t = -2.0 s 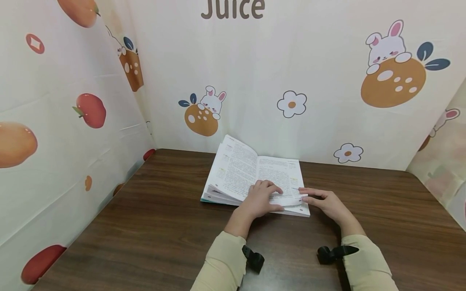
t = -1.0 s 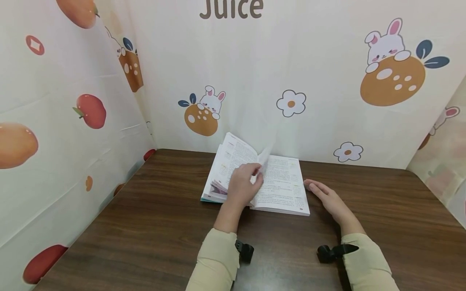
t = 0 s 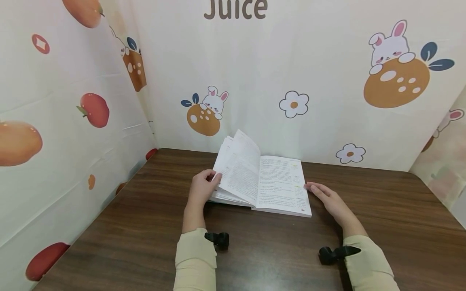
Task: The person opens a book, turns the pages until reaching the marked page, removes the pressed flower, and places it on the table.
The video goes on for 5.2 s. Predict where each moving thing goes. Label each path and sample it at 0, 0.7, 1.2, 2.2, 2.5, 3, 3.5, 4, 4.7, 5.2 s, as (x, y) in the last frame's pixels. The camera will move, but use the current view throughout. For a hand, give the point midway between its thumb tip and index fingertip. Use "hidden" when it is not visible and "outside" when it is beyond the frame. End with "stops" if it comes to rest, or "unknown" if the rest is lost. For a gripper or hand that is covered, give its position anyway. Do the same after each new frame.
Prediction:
left hand: (219, 177) (212, 192) (211, 197) (252, 188) (252, 188) (254, 188) (255, 187) (264, 186) (285, 204) (284, 205)
right hand: (311, 186) (311, 187) (310, 188) (310, 188) (310, 189) (305, 197) (304, 203) (303, 200) (303, 198) (303, 197)

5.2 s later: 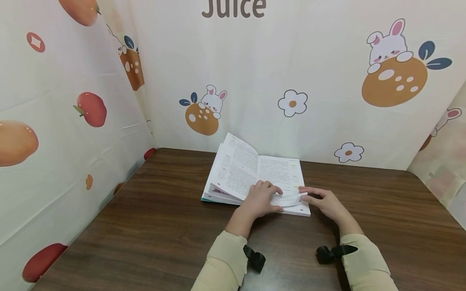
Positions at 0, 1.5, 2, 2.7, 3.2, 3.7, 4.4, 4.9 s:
left hand: (283, 204) (255, 175) (230, 166) (213, 186) (210, 195) (209, 199) (242, 185) (247, 188)

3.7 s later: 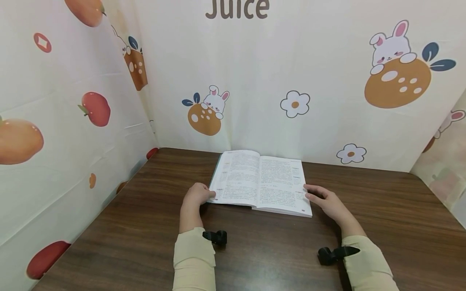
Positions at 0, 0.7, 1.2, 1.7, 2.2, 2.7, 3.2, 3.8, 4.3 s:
left hand: (211, 199) (243, 186) (249, 188) (251, 187) (253, 184) (264, 184) (274, 188) (285, 200) (287, 205)

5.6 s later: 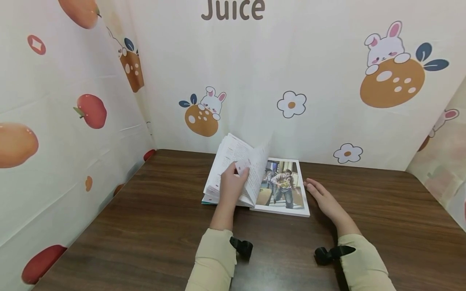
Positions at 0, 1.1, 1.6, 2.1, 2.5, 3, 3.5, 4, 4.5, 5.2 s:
yellow pressed flower: (285, 183) (285, 183) (285, 183) (285, 183) (285, 183) (286, 183) (287, 183) (292, 183) (316, 181) (323, 186)
left hand: (247, 168) (212, 189) (212, 194) (216, 189) (220, 188) stops
right hand: (310, 182) (308, 184) (308, 184) (307, 185) (301, 184) (300, 184) (302, 184) (307, 187) (332, 184) (346, 188)

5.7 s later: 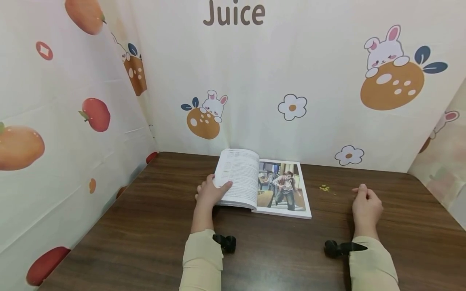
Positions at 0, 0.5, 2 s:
paperback book with teal cover: (258, 185) (259, 184) (271, 182)
left hand: (221, 179) (221, 175) (261, 157)
right hand: (363, 191) (359, 187) (316, 189)

